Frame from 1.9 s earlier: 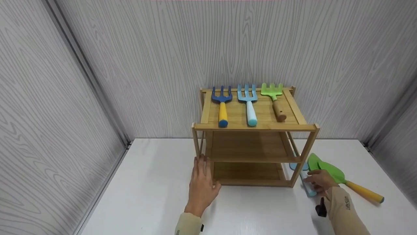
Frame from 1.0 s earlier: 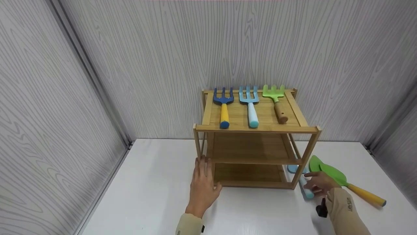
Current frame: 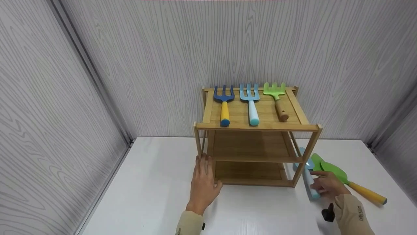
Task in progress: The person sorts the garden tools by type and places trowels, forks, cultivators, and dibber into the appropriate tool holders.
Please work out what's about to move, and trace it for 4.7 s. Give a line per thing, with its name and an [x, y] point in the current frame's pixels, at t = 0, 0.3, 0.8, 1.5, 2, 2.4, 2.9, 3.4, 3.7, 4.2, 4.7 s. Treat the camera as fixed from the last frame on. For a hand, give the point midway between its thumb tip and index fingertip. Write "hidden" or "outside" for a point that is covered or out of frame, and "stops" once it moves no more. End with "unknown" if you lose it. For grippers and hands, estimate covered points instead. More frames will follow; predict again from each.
light blue trowel: [307, 173] [308, 173] [312, 170] [315, 173] [315, 173] [316, 174] [317, 175] [320, 177] [319, 178] [315, 178] [308, 177]
right hand: [308, 176] [310, 176] [313, 175] [315, 178] [316, 181] [317, 183] [317, 183] [318, 187] [316, 188] [313, 188] [308, 186]

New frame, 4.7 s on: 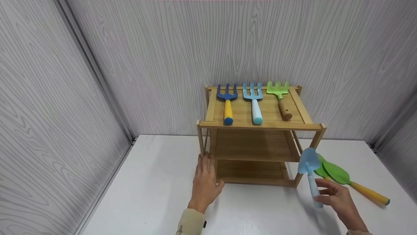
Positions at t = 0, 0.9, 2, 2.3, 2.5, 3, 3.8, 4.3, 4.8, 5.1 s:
light blue trowel: [311, 176] [288, 169] [271, 159] [267, 157] [263, 154] [252, 149] [238, 139] [230, 137] stops
right hand: [310, 186] [292, 180] [274, 169] [269, 167] [264, 164] [253, 156] [237, 142] [229, 139] [228, 137] [231, 136]

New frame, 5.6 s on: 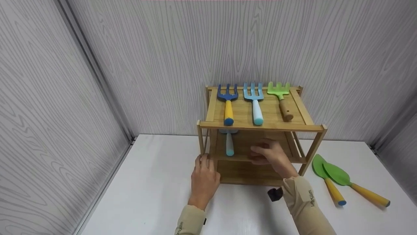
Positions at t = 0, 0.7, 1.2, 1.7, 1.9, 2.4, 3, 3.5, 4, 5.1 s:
right hand: [250, 142] [266, 150] [281, 160] [291, 166] [294, 166] [303, 167] [313, 170] [323, 170] [331, 168] [333, 176]

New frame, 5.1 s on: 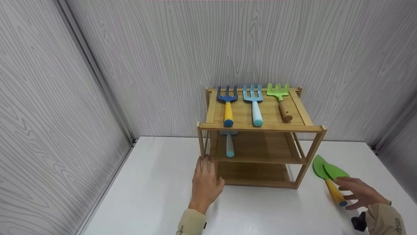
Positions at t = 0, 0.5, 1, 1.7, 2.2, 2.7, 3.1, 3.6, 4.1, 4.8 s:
green trowel with yellow handle: [327, 179] [327, 179] [324, 181] [320, 183] [320, 181] [318, 178] [320, 178] [325, 181] stops

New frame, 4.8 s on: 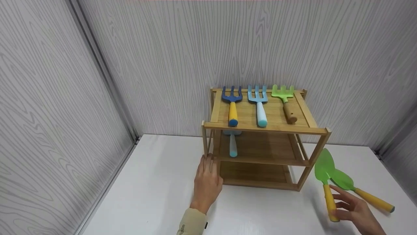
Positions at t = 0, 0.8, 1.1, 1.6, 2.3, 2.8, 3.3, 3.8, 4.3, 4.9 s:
green trowel with yellow handle: [326, 185] [317, 182] [310, 179] [298, 172] [291, 166] [285, 162] [278, 155] [270, 148] [265, 144] [257, 142]
right hand: [324, 194] [315, 190] [311, 188] [301, 183] [294, 175] [287, 170] [279, 162] [271, 154] [264, 148] [256, 144]

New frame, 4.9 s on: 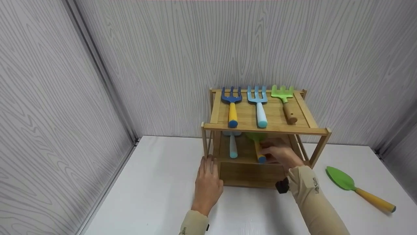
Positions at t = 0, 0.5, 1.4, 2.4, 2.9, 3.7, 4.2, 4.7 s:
right hand: [257, 144] [252, 143] [270, 146] [287, 158] [292, 168] [316, 176] [332, 175] [340, 175]

